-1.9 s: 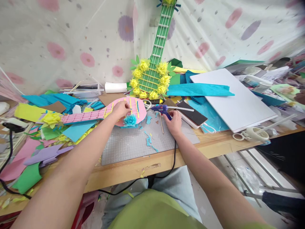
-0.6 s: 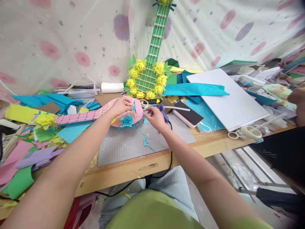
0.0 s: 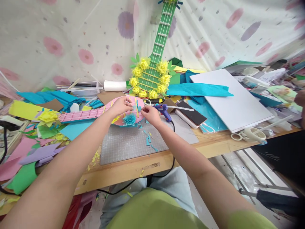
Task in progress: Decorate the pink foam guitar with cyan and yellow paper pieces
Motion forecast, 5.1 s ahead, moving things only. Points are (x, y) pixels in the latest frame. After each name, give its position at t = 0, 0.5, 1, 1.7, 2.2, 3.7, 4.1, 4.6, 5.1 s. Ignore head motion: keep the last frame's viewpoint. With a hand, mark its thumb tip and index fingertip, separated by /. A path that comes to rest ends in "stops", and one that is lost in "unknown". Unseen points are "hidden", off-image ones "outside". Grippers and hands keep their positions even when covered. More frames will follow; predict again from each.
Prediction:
purple hot glue gun: (162, 108) (162, 108) (161, 108) (153, 108) (153, 108) (162, 109) stops
left hand: (134, 111)/(131, 104) (133, 109)/(131, 101) (134, 110)/(133, 103) (134, 110)/(131, 102) (133, 110)/(130, 102) (134, 111)/(131, 103) (132, 110)/(135, 97) (135, 114)/(145, 98) (138, 109)/(136, 97)
right hand: (142, 112)/(141, 113) (145, 116)/(148, 115) (159, 114)/(163, 113) (149, 113)/(150, 111) (148, 113)/(149, 110) (158, 112)/(162, 112) (160, 115)/(167, 115) (141, 113)/(141, 106) (141, 108)/(145, 105)

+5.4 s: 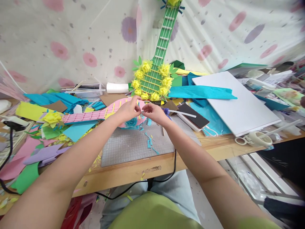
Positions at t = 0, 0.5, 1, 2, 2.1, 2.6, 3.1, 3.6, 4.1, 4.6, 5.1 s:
left hand: (139, 113)/(142, 102) (142, 116)/(147, 106) (142, 116)/(140, 118) (134, 120)/(134, 120) (134, 120)/(134, 120) (134, 119)/(134, 119) (134, 119)/(134, 119) (134, 119)/(134, 120) (137, 122)/(136, 121) (135, 123)/(136, 120) (133, 122)/(134, 119)
right hand: (143, 114)/(143, 110) (146, 118)/(145, 118) (149, 120)/(149, 119) (139, 124)/(139, 123) (139, 123)/(140, 123) (140, 124)/(140, 124) (138, 123)/(138, 123) (136, 123)/(137, 123) (140, 123)/(138, 122) (140, 125)/(139, 122) (137, 125)/(137, 118)

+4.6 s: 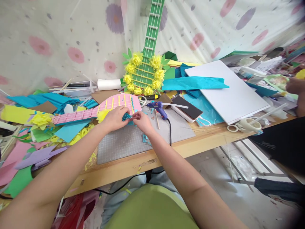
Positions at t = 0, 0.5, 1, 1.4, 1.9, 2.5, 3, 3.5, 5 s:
purple hot glue gun: (157, 106) (157, 106) (157, 106) (157, 106) (157, 106) (157, 106) (157, 106) (157, 106) (145, 103)
small cyan paper piece: hidden hidden hidden hidden hidden (133, 106) (132, 107) (124, 106) (126, 108)
left hand: (129, 119)/(130, 116) (127, 118)/(128, 115) (125, 117)/(127, 113) (114, 107)/(116, 103) (124, 106)/(124, 104) (134, 107)/(129, 102) (131, 108)/(125, 102) (123, 108)/(119, 101) (123, 110)/(118, 101)
right hand: (134, 121)/(133, 118) (132, 121)/(130, 114) (131, 120)/(132, 111) (138, 110)/(144, 110) (139, 106)/(145, 106) (135, 103)/(140, 103) (135, 104)/(141, 103) (139, 109)/(139, 107) (141, 108)/(146, 112)

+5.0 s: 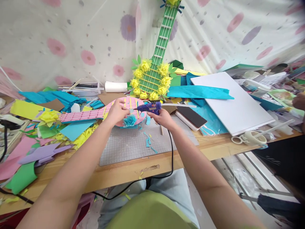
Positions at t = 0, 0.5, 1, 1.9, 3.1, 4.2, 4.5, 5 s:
purple hot glue gun: (152, 107) (151, 107) (152, 109) (162, 107) (163, 111) stops
small cyan paper piece: (132, 111) (132, 112) (132, 111) (125, 110) hidden (137, 106) (142, 110) (144, 118)
left hand: (129, 113)/(125, 103) (129, 113)/(125, 103) (129, 112)/(124, 103) (124, 111)/(119, 103) (115, 112)/(119, 105) (135, 111)/(130, 107) (126, 113)/(122, 106) (139, 122)/(139, 116)
right hand: (147, 113)/(151, 117) (147, 112)/(151, 114) (148, 114)/(152, 116) (157, 111)/(161, 112) (131, 110)/(133, 108) (136, 110)/(139, 110) (143, 108)/(146, 110) (145, 117)/(145, 117)

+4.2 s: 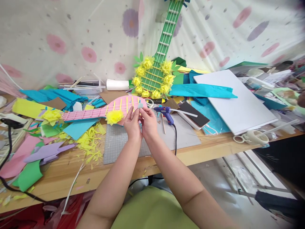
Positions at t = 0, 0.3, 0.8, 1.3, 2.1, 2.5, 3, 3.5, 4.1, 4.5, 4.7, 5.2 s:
small cyan paper piece: (140, 105) (145, 110) (146, 117) (140, 122) (138, 120) hidden hidden hidden hidden hidden hidden hidden
small cyan paper piece: hidden hidden hidden hidden hidden hidden hidden hidden hidden (147, 111) (140, 112) (135, 114)
left hand: (138, 110)/(133, 105) (129, 112)/(124, 105) (142, 121)/(142, 115) (136, 118)/(138, 117) (135, 118)/(139, 117) (136, 118)/(138, 117) (136, 116)/(137, 116) (129, 111)/(130, 107) (124, 117)/(125, 112) (138, 115)/(135, 112) (141, 112)/(134, 110) (135, 116)/(126, 114)
right hand: (140, 109)/(142, 109) (146, 108)/(149, 109) (148, 116)/(148, 116) (143, 123)/(142, 123) (139, 124)/(140, 123) (137, 121)/(139, 121) (140, 118)/(139, 120) (152, 116)/(152, 118) (147, 114)/(149, 116) (146, 110)/(148, 114) (140, 111)/(143, 115) (137, 111)/(139, 110)

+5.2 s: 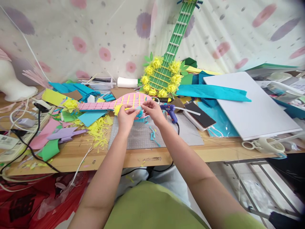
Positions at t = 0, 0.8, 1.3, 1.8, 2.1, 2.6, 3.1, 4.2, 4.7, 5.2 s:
purple hot glue gun: (169, 108) (169, 108) (169, 108) (168, 108) (168, 107) (153, 105) (151, 105) (173, 104) (170, 107) (168, 107)
small cyan paper piece: (140, 108) (129, 115) (130, 115) (131, 111) (132, 112) (131, 111) (131, 113) (122, 112) (126, 114) (123, 114)
left hand: (140, 110)/(131, 107) (130, 112)/(124, 110) (130, 112)/(125, 110) (131, 112)/(127, 110) (132, 113)/(127, 110) (130, 112)/(125, 109) (130, 112)/(125, 110) (122, 113)/(117, 111) (125, 115)/(117, 109) (123, 115)/(116, 108)
right hand: (141, 105)/(144, 105) (152, 108)/(151, 108) (161, 111)/(161, 114) (166, 113)/(173, 113) (164, 109)/(167, 112) (147, 110)/(151, 113) (145, 111)/(149, 112) (168, 106)/(170, 110) (167, 113)/(173, 111) (133, 122)/(134, 108)

